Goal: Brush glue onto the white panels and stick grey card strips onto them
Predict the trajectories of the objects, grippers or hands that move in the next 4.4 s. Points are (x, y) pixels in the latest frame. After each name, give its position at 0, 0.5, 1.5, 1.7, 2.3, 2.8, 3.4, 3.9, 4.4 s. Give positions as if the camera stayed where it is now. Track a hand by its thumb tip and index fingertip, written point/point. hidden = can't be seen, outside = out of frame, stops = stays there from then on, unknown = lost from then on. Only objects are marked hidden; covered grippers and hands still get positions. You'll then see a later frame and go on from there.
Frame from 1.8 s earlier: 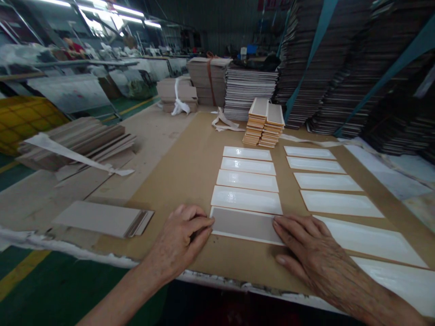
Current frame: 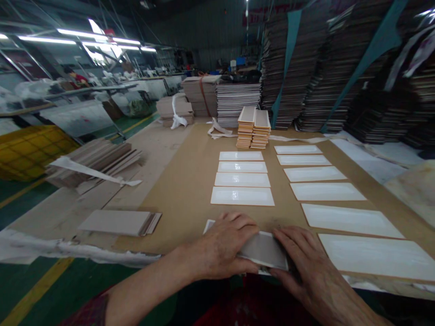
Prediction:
white panel with grey card strip: (246, 244) (248, 242) (232, 216) (234, 216) (233, 218) (232, 224) (233, 223) (235, 222) (235, 226)
left hand: (257, 276)/(262, 238) (267, 275)/(268, 232) (249, 209)/(246, 197) (251, 210)/(248, 200) (246, 204)/(250, 196) (249, 215)/(254, 207) (249, 216)/(257, 204) (255, 216)/(260, 207) (258, 213)/(254, 199)
right hand: (276, 262)/(274, 234) (283, 256)/(271, 222) (271, 191)/(266, 186) (267, 189)/(270, 191) (270, 197)/(268, 204) (267, 199)/(261, 205) (269, 193)/(264, 198) (270, 192)/(267, 199) (289, 161)/(277, 175)

